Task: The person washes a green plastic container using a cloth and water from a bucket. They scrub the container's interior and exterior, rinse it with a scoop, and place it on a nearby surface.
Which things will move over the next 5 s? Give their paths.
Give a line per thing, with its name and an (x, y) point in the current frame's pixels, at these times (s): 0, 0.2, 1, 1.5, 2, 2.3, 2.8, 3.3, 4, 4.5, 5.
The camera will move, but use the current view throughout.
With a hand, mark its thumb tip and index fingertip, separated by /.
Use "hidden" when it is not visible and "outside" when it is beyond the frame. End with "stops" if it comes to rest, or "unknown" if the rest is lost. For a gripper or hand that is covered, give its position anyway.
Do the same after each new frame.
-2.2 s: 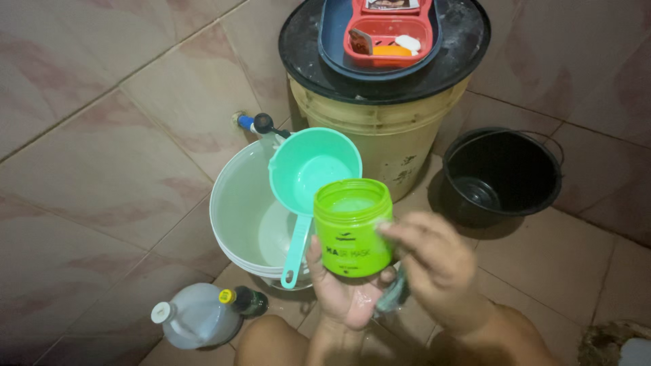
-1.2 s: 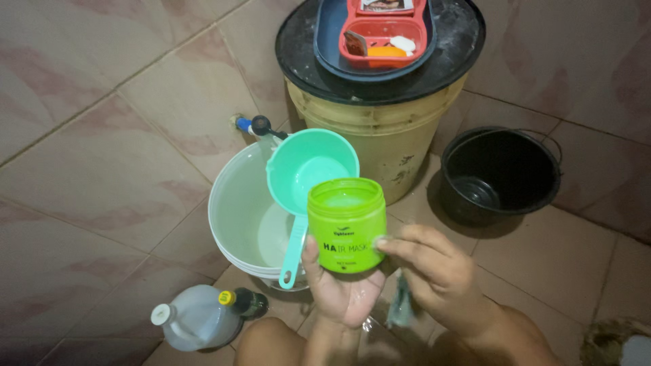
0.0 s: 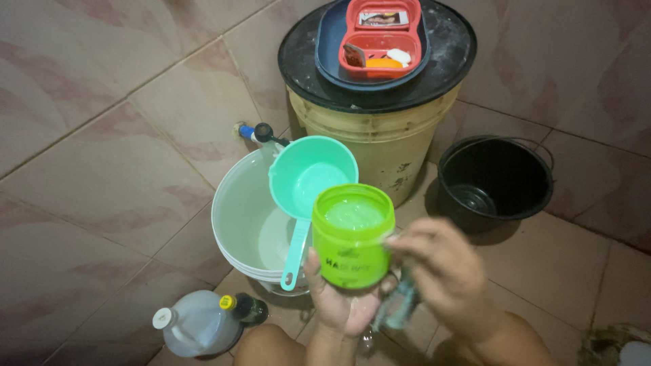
green hair mask jar: (353, 236) (362, 242) (363, 242) (361, 243) (387, 266) (374, 254) (348, 261) (321, 247) (315, 159) (314, 149) (314, 144)
blue-grey cloth: (400, 301) (423, 304) (425, 293) (412, 296) (432, 258) (407, 208) (441, 170) (449, 112) (405, 96) (398, 100) (402, 69)
round green jar lid: hidden hidden hidden hidden hidden hidden (386, 19) (386, 19) (386, 19) (386, 19) (381, 51)
yellow sponge: hidden hidden hidden hidden hidden hidden (380, 6) (380, 6) (380, 6) (380, 6) (355, 52)
left hand: (306, 248)/(363, 219) (308, 241)/(381, 228) (313, 253)/(359, 222) (315, 250)/(356, 224) (333, 257)/(379, 239) (319, 250)/(364, 234) (295, 260)/(345, 242) (263, 250)/(319, 230) (265, 179)/(312, 161) (268, 171)/(306, 155) (272, 162)/(314, 147)
right hand: (403, 256)/(387, 241) (409, 259)/(403, 253) (435, 252)/(428, 240) (407, 263)/(391, 243) (415, 229)/(399, 217) (414, 198)/(401, 193) (462, 170)/(451, 167) (486, 152)/(479, 159) (406, 143)/(409, 133) (401, 158)/(403, 145) (366, 129)/(364, 102)

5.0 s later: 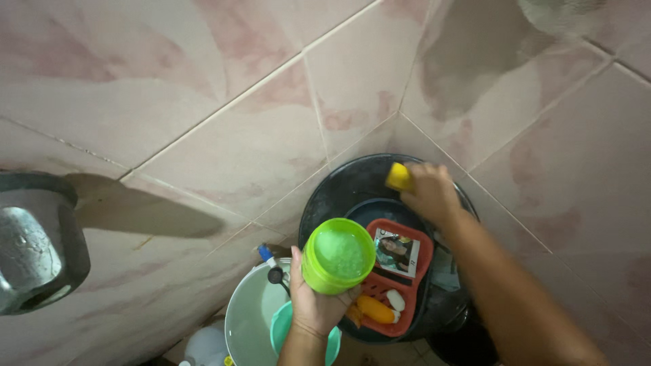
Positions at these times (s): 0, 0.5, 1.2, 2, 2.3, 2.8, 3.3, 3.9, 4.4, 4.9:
green hair mask jar: (338, 255) (330, 250) (378, 274) outside outside (354, 353) (270, 191) hidden hidden hidden
blue-grey cloth: (446, 269) (446, 269) (446, 269) (446, 269) (446, 269) (446, 269) (446, 269) (446, 269) (434, 216) outside
round green jar lid: (430, 198) (422, 199) hidden hidden hidden outside (342, 240) (348, 245) (359, 238) hidden
left hand: (293, 247)/(339, 236) (288, 245)/(332, 235) (320, 240)/(379, 228) (337, 343)/(437, 354) (317, 323)/(410, 318) (348, 272)/(354, 265) (293, 186)/(290, 180) (340, 217)/(372, 213) (341, 218)/(367, 202) (409, 290)/(424, 257)
right hand: (401, 194)/(404, 163) (412, 204)/(441, 169) (481, 262)/(443, 170) outside/(511, 301) outside/(528, 265) (381, 289)/(394, 234) (418, 210)/(389, 192) (388, 224)/(377, 222) (437, 220)/(455, 210) (486, 308)/(476, 292)

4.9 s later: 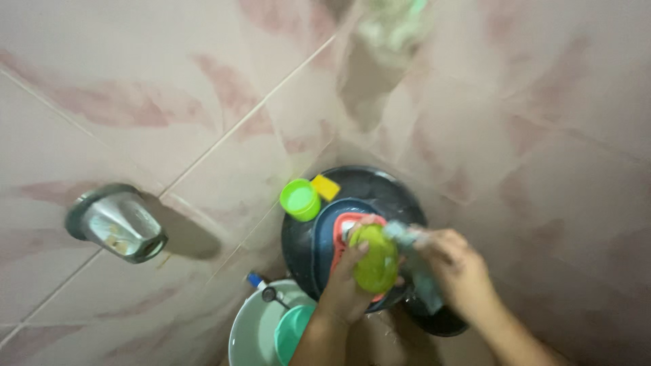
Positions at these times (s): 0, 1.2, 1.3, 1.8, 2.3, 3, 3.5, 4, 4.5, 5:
round green jar lid: (373, 258) outside outside outside outside outside outside outside outside outside
left hand: (364, 244)/(376, 223) outside outside outside outside outside outside outside outside outside
right hand: (423, 252)/(417, 244) outside outside outside outside outside outside outside outside outside

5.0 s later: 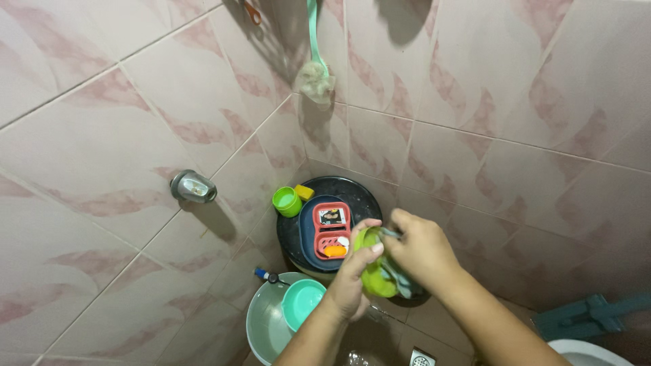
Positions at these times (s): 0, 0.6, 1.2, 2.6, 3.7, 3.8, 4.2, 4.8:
blue-grey cloth: (395, 264) (396, 263) (387, 266) (388, 259) (370, 231) (380, 249) stops
left hand: (375, 246)/(378, 221) (361, 239)/(376, 221) (369, 243)/(378, 220) (361, 233)/(391, 228) (360, 240)/(368, 217) (355, 243)/(363, 217) (362, 250)/(362, 219) (351, 244)/(363, 221)
right hand: (383, 234)/(396, 229) (386, 238)/(396, 235) (384, 237)/(394, 226) (373, 230)/(376, 219) (367, 230)/(376, 222) (370, 232)/(381, 226) (374, 237)/(385, 236) (368, 231)/(380, 225)

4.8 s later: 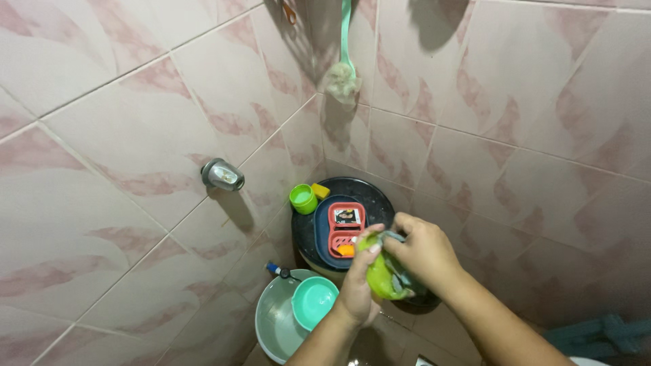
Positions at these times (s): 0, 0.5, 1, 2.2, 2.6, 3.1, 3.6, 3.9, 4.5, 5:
blue-grey cloth: (398, 262) (414, 282) (396, 263) (394, 272) (394, 276) (405, 287) (402, 287) (393, 277) (391, 277) (386, 281)
round green jar lid: (384, 267) (371, 254) (386, 269) (394, 287) (398, 293) (394, 289) (388, 283) (387, 287) (392, 291) (393, 300)
left hand: (371, 251)/(381, 230) (365, 245)/(366, 218) (392, 267)/(383, 234) (380, 255)/(409, 254) (382, 258)/(416, 269) (396, 276)/(389, 248) (383, 266)/(383, 247) (378, 264)/(390, 253) (377, 265)/(402, 267) (381, 265)/(415, 282)
right hand: (386, 241)/(397, 236) (402, 262)/(401, 260) (395, 255)/(407, 248) (394, 259)/(404, 253) (394, 265)/(404, 255) (399, 274)/(400, 263) (393, 273)/(404, 262) (387, 264)/(401, 255) (387, 267)/(400, 259) (385, 274)/(395, 263)

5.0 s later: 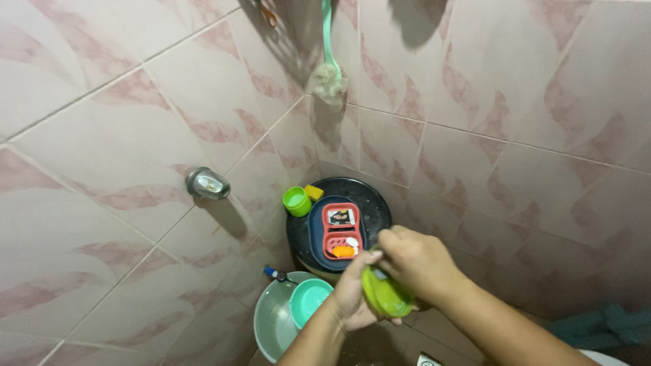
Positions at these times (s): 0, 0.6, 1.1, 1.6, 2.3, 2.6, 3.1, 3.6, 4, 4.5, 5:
blue-grey cloth: (379, 268) (380, 270) (388, 268) (392, 267) (374, 254) (369, 248) (379, 262) (377, 267) (382, 266) (387, 275) (390, 283)
round green jar lid: (388, 286) (382, 279) (383, 279) (374, 262) (376, 272) (381, 277) (385, 285) (387, 293) (386, 285) stops
left hand: (375, 251)/(411, 267) (375, 255)/(397, 251) (360, 238)/(409, 264) (389, 281)/(365, 220) (370, 258)/(374, 233) (376, 256)/(391, 242) (377, 261)/(397, 252) (378, 263)/(408, 262) (380, 263)/(406, 260) (383, 269)/(389, 248) (383, 265)/(404, 259)
right hand: (379, 261)/(388, 250) (382, 255)/(395, 246) (388, 257)/(385, 245) (388, 250)/(392, 244) (379, 252)/(391, 241) (378, 253)/(386, 246) (382, 259)/(394, 249) (381, 265)/(388, 256) (384, 258)/(395, 249) (389, 258)/(398, 248) (381, 264)/(389, 257)

